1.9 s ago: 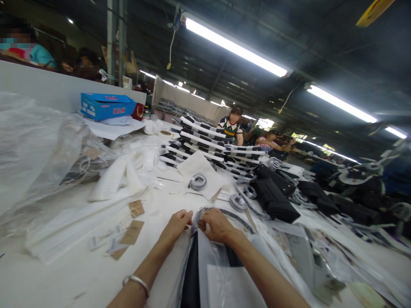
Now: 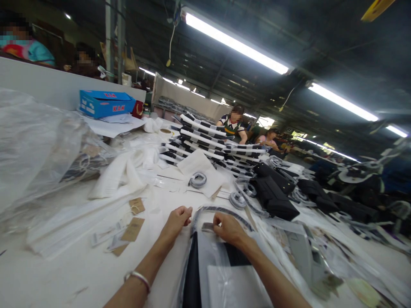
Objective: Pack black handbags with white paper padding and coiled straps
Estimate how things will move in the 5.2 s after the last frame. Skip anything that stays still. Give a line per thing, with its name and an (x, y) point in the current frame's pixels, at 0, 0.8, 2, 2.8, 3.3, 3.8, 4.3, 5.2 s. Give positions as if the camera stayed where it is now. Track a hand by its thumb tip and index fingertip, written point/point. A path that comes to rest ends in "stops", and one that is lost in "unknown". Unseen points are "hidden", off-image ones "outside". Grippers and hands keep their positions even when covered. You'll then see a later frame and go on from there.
small grey-brown wrapped tag: (207, 227) (199, 214) (198, 209) (193, 216) (191, 216) (187, 209) (186, 210) (173, 205)
left hand: (194, 207)/(189, 218) (198, 211)/(195, 216) (193, 215)/(195, 213) (199, 214)/(193, 220) (195, 212)/(191, 220) (187, 206)/(184, 212) (187, 206)/(183, 211) (172, 205)/(171, 207)
right hand: (216, 227)/(215, 227) (199, 208)/(200, 212) (192, 221)/(191, 219) (195, 212)/(196, 215) (194, 213)/(194, 216) (189, 218)/(189, 214) (190, 218)/(188, 215) (192, 223)/(188, 223)

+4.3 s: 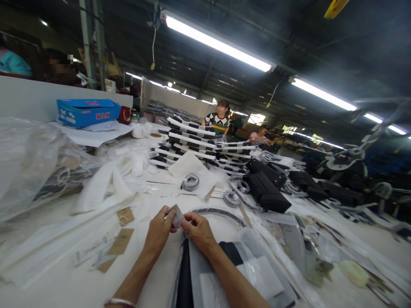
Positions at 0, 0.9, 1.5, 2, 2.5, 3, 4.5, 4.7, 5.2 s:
black handbag with white padding: (230, 270) (230, 270) (218, 272) (207, 256) (239, 282) (208, 272) (214, 269) (208, 274) (207, 277)
small grey-brown wrapped tag: (177, 216) (163, 211) (165, 224) (165, 226) (159, 221) stops
coiled grey strap: (231, 198) (231, 198) (231, 198) (231, 198) (231, 198) (231, 198) (229, 198) (224, 192) (204, 218)
left hand: (177, 211)/(173, 216) (162, 211)/(161, 213) (161, 223)/(160, 215) (157, 217)/(157, 215) (206, 253)/(202, 228) outside/(236, 270) (194, 211)/(197, 204) (185, 205)/(188, 203) (185, 209)/(189, 204)
right hand: (181, 223)/(179, 219) (184, 228)/(180, 229) (212, 220)/(209, 213) (246, 203)/(244, 197) (291, 294)/(284, 284) (275, 272)/(270, 248) (231, 204)/(229, 198) (227, 204)/(224, 197) (208, 212)/(207, 208)

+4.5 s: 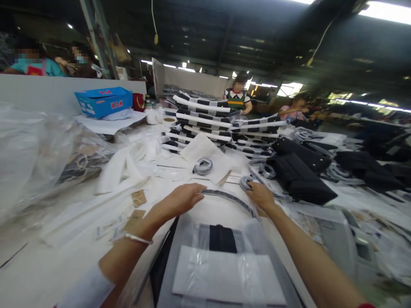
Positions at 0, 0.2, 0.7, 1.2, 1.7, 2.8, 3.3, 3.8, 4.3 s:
black handbag with white padding: (223, 261) (220, 263) (220, 266) (216, 262) (213, 259) (218, 240) (205, 218) (208, 223) (222, 265)
coiled grey strap: (247, 183) (240, 178) (216, 204) (208, 201) (203, 210) (203, 209) (202, 209) (204, 210) (199, 209)
thin tie strip: hidden hidden hidden hidden hidden (261, 191) (245, 193) (225, 196) (200, 200)
left hand: (202, 198)/(207, 190) (195, 190)/(199, 188) (196, 194)/(200, 189) (194, 196)/(201, 191) (201, 199)/(194, 197) (195, 201)/(197, 197) (199, 206)/(199, 199) (198, 204)/(197, 198) (198, 198)/(198, 196)
right hand: (249, 190)/(247, 184) (243, 190)/(240, 182) (220, 198)/(219, 195) (209, 194)/(208, 188) (204, 201)/(206, 197) (269, 198)/(267, 200) unknown

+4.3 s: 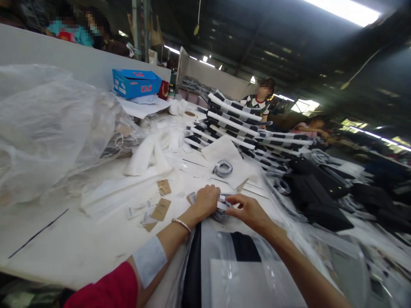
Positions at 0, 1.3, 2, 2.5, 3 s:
thin tie strip: (226, 202) (230, 194) (235, 205) (237, 214) (225, 195)
left hand: (221, 199)/(219, 197) (240, 200)/(236, 193) (221, 200)/(220, 191) (218, 197)/(221, 192) (220, 199)/(223, 194)
right hand: (229, 209)/(225, 201) (233, 201)/(231, 203) (240, 206)/(242, 207) (235, 212)/(232, 214) (229, 202)/(226, 203)

